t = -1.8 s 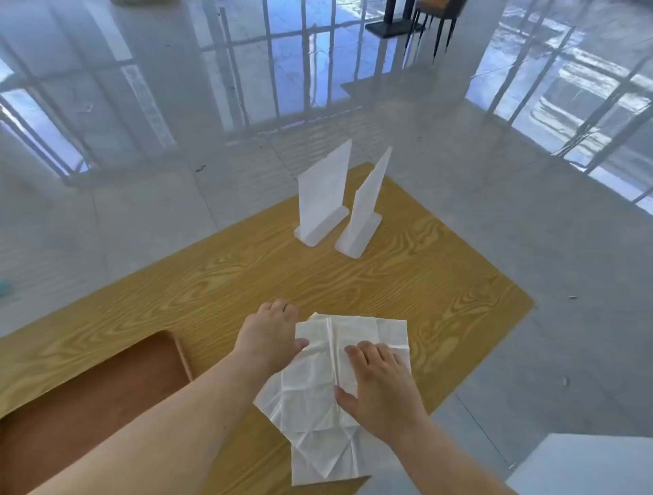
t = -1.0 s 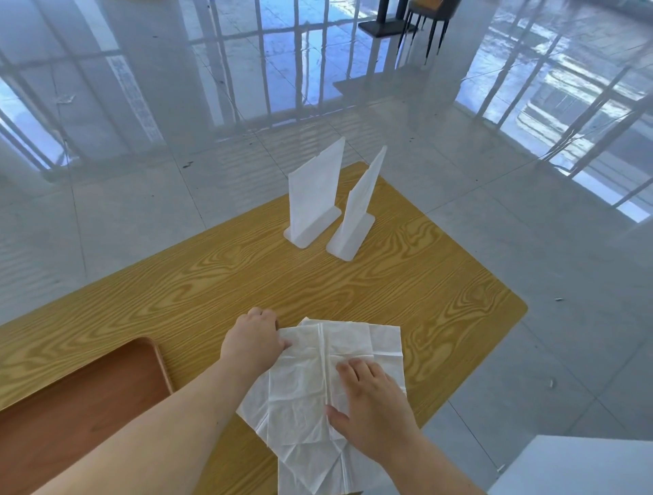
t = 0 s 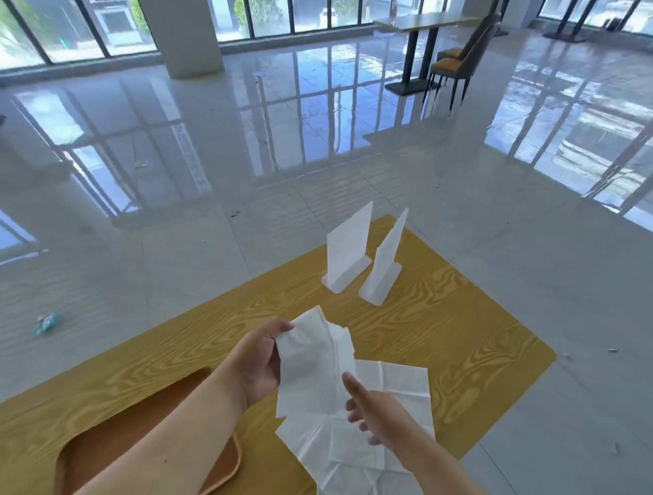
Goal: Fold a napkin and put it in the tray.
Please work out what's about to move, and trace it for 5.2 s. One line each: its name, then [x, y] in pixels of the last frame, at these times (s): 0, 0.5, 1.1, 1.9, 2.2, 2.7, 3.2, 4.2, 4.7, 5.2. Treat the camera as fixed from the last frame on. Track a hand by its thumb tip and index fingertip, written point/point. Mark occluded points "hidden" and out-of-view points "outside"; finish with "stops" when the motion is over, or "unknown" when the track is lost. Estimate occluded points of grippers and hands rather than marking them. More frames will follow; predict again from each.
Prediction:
white paper napkin: [314, 365] [138, 341] [133, 342] [98, 333] [111, 353] [93, 350] [82, 351] [86, 392] [143, 467] [173, 452]
left hand: [296, 331]/[305, 336] [65, 318]/[92, 316] [85, 316]/[87, 287] [82, 287]/[78, 289] [47, 296]/[29, 285] [63, 396]/[72, 323] [61, 346]/[70, 347] [46, 407]/[50, 384] [111, 477]/[105, 461] [171, 466]/[171, 444]
right hand: [344, 371]/[343, 412] [185, 325]/[206, 292] [186, 316]/[224, 272] [148, 335]/[162, 311] [121, 340]/[126, 331] [99, 333]/[133, 280] [88, 325]/[89, 306] [100, 386]/[97, 358] [158, 455]/[162, 439] [208, 460]/[199, 434]

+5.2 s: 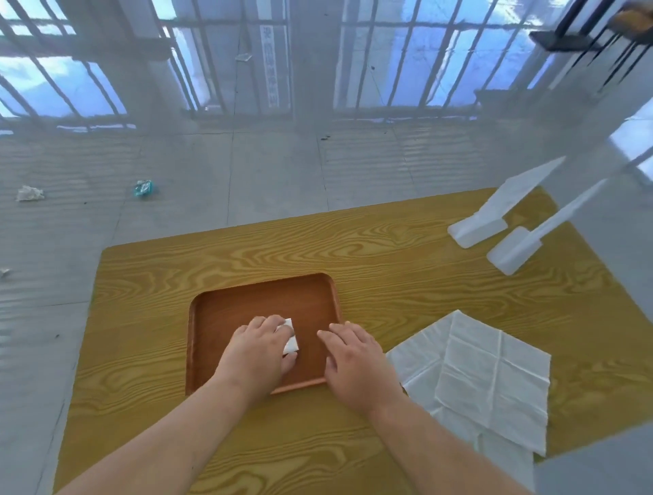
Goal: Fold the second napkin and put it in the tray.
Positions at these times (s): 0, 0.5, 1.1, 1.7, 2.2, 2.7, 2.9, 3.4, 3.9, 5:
white paper napkin: [289, 338] [269, 344] stops
white paper napkin: [495, 380] [495, 380] [495, 380] [498, 381] [525, 330] [396, 226] [340, 194] [284, 223] [280, 221] [276, 254]
left hand: [297, 350]/[292, 331] [467, 355]/[437, 342] [464, 358]/[459, 361] [473, 354]/[465, 356] [526, 287]/[548, 290] [258, 139]/[299, 193] [205, 183]/[276, 238] [239, 208]/[249, 197] [231, 205]/[224, 201] [273, 266]/[262, 217]
right hand: [332, 358]/[322, 331] [512, 403]/[519, 371] [519, 409]/[520, 380] [521, 404]/[525, 375] [569, 313]/[519, 292] [441, 178]/[403, 191] [384, 132]/[334, 154] [336, 181]/[334, 167] [350, 202]/[346, 204] [284, 238]/[286, 171]

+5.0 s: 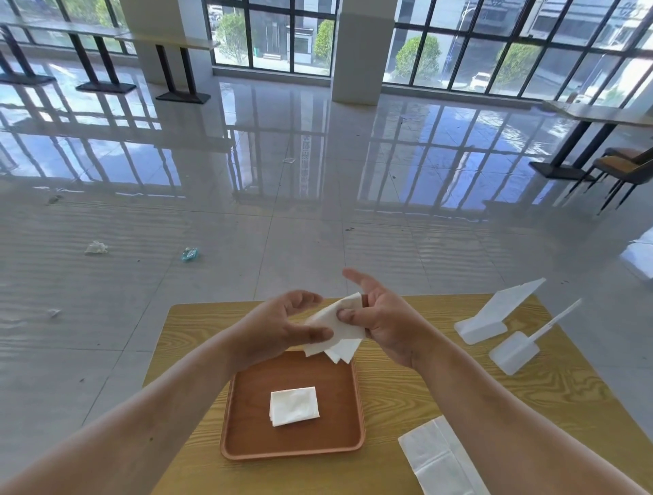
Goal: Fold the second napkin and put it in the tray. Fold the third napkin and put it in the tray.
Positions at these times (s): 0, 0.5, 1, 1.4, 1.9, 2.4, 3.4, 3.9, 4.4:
white paper napkin: [336, 328] [337, 309] [316, 305] [324, 299] [310, 340] [295, 398] [294, 404] stops
white paper napkin: [440, 462] [440, 462] [440, 462] [440, 462] [440, 462] [440, 462] [440, 462] [570, 448] [467, 354]
left hand: [333, 335]/[323, 302] [324, 330]/[323, 289] [300, 282]/[318, 298] [310, 286]/[317, 292] [296, 336]/[300, 325] [280, 394]/[273, 394] [450, 429]/[428, 412] [481, 425]/[469, 424] [404, 316]/[409, 323]
right hand: [339, 318]/[343, 274] [345, 298]/[337, 270] [342, 293]/[345, 297] [338, 294]/[331, 296] [324, 343]/[318, 324] [314, 396]/[316, 380] [482, 483]/[479, 455] [506, 465]/[509, 452] [460, 353]/[438, 346]

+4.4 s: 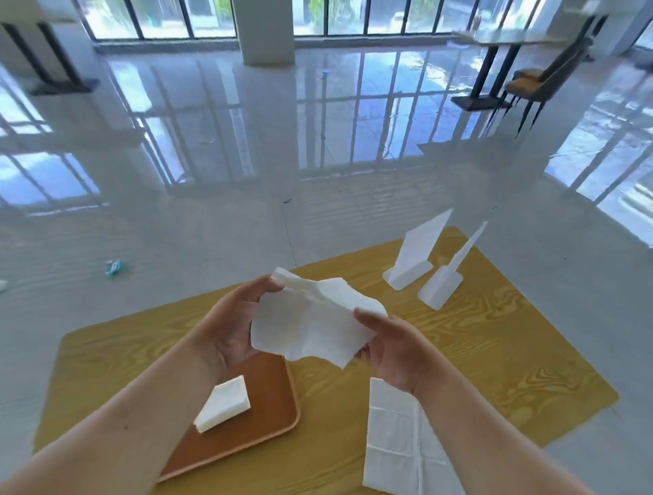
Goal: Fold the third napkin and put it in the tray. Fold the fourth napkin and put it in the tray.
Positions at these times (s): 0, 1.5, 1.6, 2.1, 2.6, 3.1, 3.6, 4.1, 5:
white paper napkin: [314, 319] [214, 316] [210, 327] [174, 339] [191, 318] [196, 348] [218, 400] [223, 399] [223, 403]
left hand: [284, 287]/[301, 291] [180, 289]/[164, 258] [188, 315]/[186, 281] [167, 310]/[177, 314] [158, 308]/[176, 306] [172, 343]/[179, 336] [195, 405]/[188, 388] [221, 418]/[222, 394] [430, 406]/[424, 378]
right hand: [351, 311]/[340, 307] [219, 324]/[229, 281] [212, 321]/[233, 269] [196, 315]/[205, 316] [199, 307]/[193, 307] [208, 344]/[200, 330] [235, 390]/[235, 363] [233, 417]/[226, 391] [452, 456]/[449, 441]

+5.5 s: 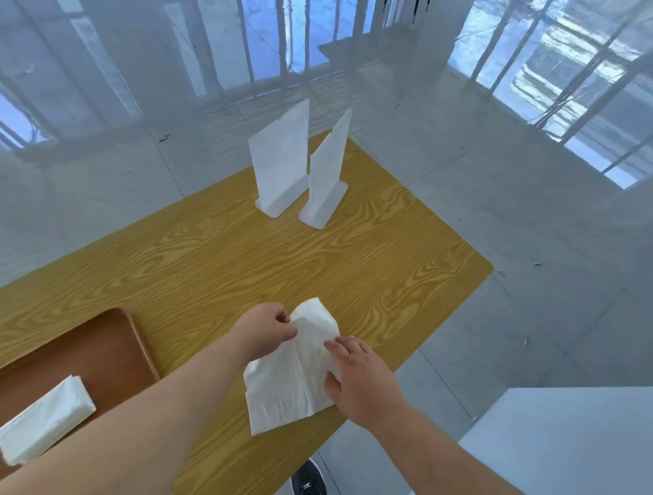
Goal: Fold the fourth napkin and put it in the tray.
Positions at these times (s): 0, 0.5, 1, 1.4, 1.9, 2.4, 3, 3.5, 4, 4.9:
white paper napkin: [296, 367] [10, 327] outside outside hidden outside hidden hidden outside outside
left hand: [291, 331]/[282, 333] [48, 261]/[105, 263] outside outside outside outside outside outside outside [3, 435]/outside
right hand: [327, 370]/[326, 337] [145, 288]/[148, 283] outside outside outside outside outside outside outside [54, 395]/[68, 382]

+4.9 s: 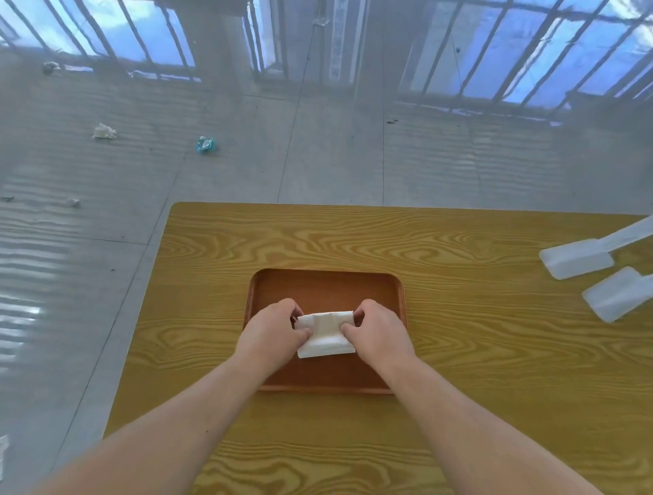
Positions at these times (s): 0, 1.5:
left hand: [308, 330]/[301, 320] [324, 373]/[324, 329]
right hand: [346, 324]/[356, 320] [333, 366]/[332, 324]

